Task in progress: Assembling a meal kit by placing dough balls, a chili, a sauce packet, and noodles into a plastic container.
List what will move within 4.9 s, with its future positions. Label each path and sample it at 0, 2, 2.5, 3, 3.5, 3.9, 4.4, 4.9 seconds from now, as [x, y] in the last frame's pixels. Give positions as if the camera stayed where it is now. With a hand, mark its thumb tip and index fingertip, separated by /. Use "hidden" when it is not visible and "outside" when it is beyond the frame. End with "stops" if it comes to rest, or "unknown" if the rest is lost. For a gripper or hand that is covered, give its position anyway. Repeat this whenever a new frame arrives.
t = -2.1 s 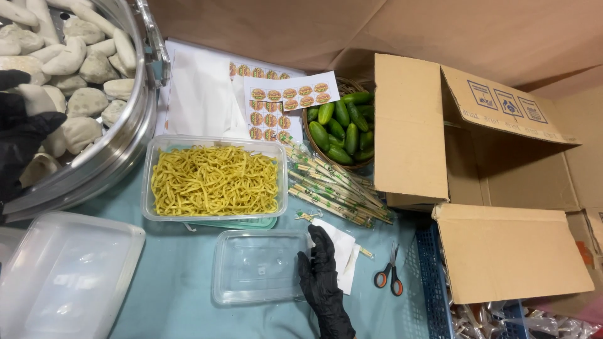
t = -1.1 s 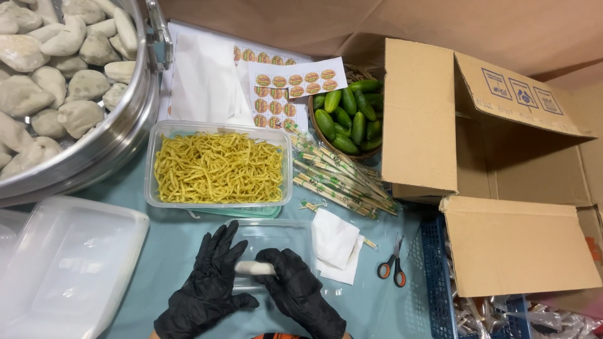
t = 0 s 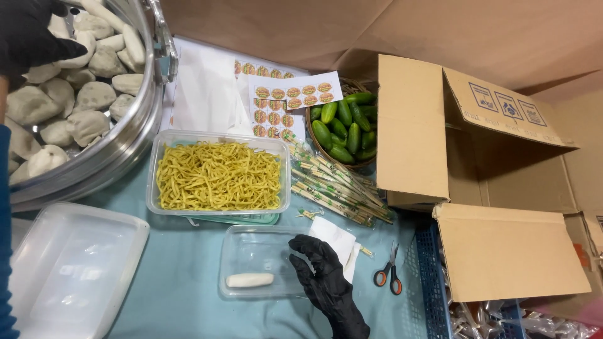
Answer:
curved white dough roll: [79, 51] [249, 262] [254, 262] [256, 260] [263, 256] [267, 254] [49, 42] [50, 65]
round wrinkled dough ball: hidden hidden hidden [131, 90] [284, 256] [309, 239] [275, 256] [272, 259]
right hand: [295, 256]/[292, 242] [268, 260]/[258, 250] [281, 259]/[273, 246] [285, 257]/[280, 242] [283, 256]/[287, 229] [299, 245]/[308, 221] [271, 265]/[275, 238] [269, 267]/[268, 243]

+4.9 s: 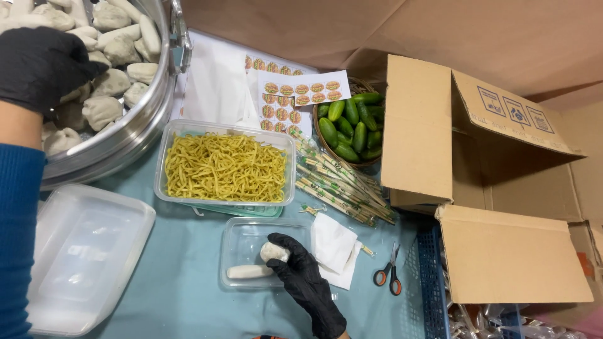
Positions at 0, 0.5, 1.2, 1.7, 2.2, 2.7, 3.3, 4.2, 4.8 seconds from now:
round wrinkled dough ball: [274, 252] [272, 252] [260, 253] [244, 255] [242, 259] [240, 252] [245, 263] [240, 252] [240, 251]
flat white dough dumpling: hidden hidden hidden [195, 184] [251, 236] [268, 234] [275, 234] [264, 239] [246, 228]
left hand: [101, 60]/[73, 58] [87, 111]/[61, 65] [90, 66]/[63, 57] [198, 188]/[200, 166] [247, 238]/[250, 227] [242, 262]/[234, 230] [241, 269]/[234, 252] [238, 262]/[237, 237] [236, 255]/[232, 222]
right hand: [271, 260]/[270, 237] [276, 257]/[273, 236] [268, 255]/[263, 235] [250, 258]/[246, 237] [256, 253]/[261, 219] [269, 235]/[272, 219] [277, 235]/[279, 220] [269, 236]/[270, 225] [258, 233]/[258, 219]

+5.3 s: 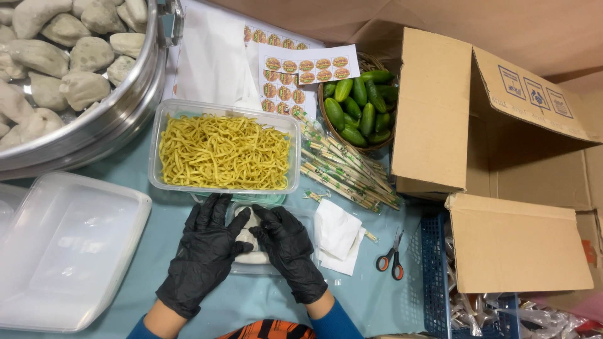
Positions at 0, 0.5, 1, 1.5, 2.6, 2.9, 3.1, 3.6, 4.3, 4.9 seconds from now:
small green cucumber: [353, 137] [353, 137] [353, 137] hidden [285, 238] [278, 231] [274, 229] [280, 230] stops
left hand: [247, 246]/[245, 210] [239, 206]/[232, 179] [232, 169]/[208, 145] [229, 176]/[218, 151] [213, 175]/[219, 155] [212, 175]/[219, 154] [213, 175]/[219, 155] [235, 175]/[213, 153] [224, 177]/[216, 152] [224, 177]/[222, 152]
right hand: [256, 226]/[256, 206] [304, 215]/[315, 194] [280, 161]/[286, 142] [340, 116]/[344, 106] [285, 239]/[293, 214] [280, 233]/[288, 209] [276, 233]/[284, 210] [283, 179]/[289, 162] [260, 155]/[264, 133] [423, 217]/[439, 218]

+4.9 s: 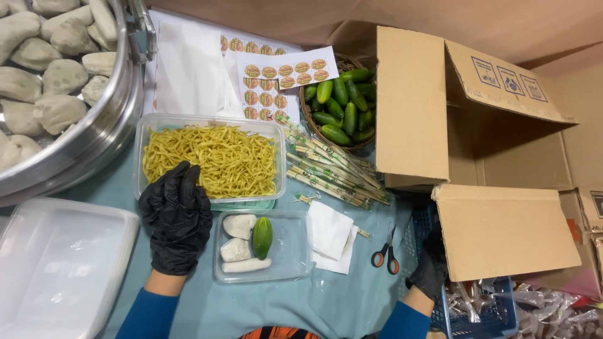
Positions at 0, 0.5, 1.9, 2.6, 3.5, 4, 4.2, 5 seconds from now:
clear packet of brown sauce: hidden hidden [319, 243] [317, 247] [311, 224] [306, 214] stops
white paper napkin: [330, 229] [330, 229] [330, 229] [330, 229] [324, 225] [303, 180] [306, 175] [306, 175]
roll of clear tape: hidden hidden hidden hidden hidden [334, 235] [334, 235] [353, 225]
left hand: [203, 189]/[199, 164] [205, 189]/[198, 163] [289, 254]/[283, 219] [303, 257]/[305, 247] [304, 242]/[296, 222] [293, 232]/[289, 228] [287, 236]/[285, 230] [287, 229]/[289, 230]
right hand: [410, 210]/[426, 210] [420, 231]/[430, 230] [368, 239]/[345, 248] [378, 215]/[359, 219] [333, 216]/[341, 206] [318, 170]/[324, 158] [333, 203]/[338, 198] [353, 248]/[355, 239]

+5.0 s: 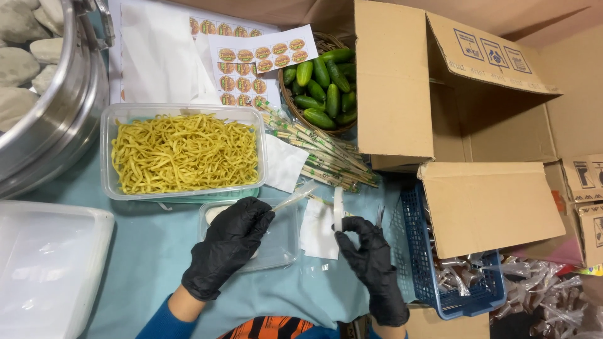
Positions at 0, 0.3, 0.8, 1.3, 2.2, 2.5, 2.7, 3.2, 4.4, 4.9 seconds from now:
clear packet of brown sauce: [288, 201] [296, 206] [326, 206] hidden hidden hidden hidden hidden hidden hidden
roll of clear tape: [338, 209] [361, 177] [354, 182] stops
left hand: [268, 217]/[271, 218] [280, 221]/[271, 219] [330, 200]/[316, 200] [338, 192]/[326, 190] [336, 221]/[340, 195] [332, 218]/[334, 202] [328, 209]/[330, 205] [334, 205]/[328, 206] [343, 214]/[346, 192] [346, 211]/[345, 190]
right hand: [339, 233]/[342, 223] [346, 191]/[364, 180] [324, 221]/[322, 204] [323, 212]/[321, 203] [330, 213]/[334, 196] [329, 214]/[331, 198] [329, 215]/[331, 201] [329, 219]/[330, 202] [331, 219]/[334, 212] [320, 214]/[332, 212]

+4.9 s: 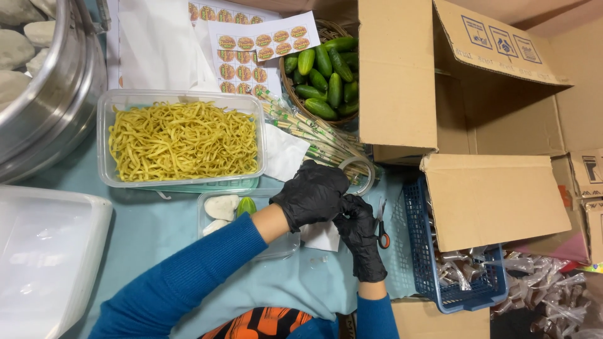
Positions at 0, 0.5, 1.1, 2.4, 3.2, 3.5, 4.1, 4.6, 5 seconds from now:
clear packet of brown sauce: hidden hidden hidden [329, 231] [277, 209] [279, 206] [272, 195] [266, 208] [271, 208]
left hand: [347, 205]/[347, 184] [348, 205]/[345, 188] [344, 211]/[337, 205] [313, 232]/[315, 229] [268, 180]/[273, 180] [279, 181]/[279, 186] [284, 195]/[274, 189] [256, 184]/[261, 169] [273, 197]/[263, 161]
right hand: [320, 208]/[333, 206] [328, 205]/[332, 204] [338, 210]/[339, 212] [335, 231]/[327, 224] [288, 230]/[296, 230] [277, 234]/[282, 236] [285, 215]/[289, 208] [273, 223]/[275, 218] [279, 221]/[285, 213]

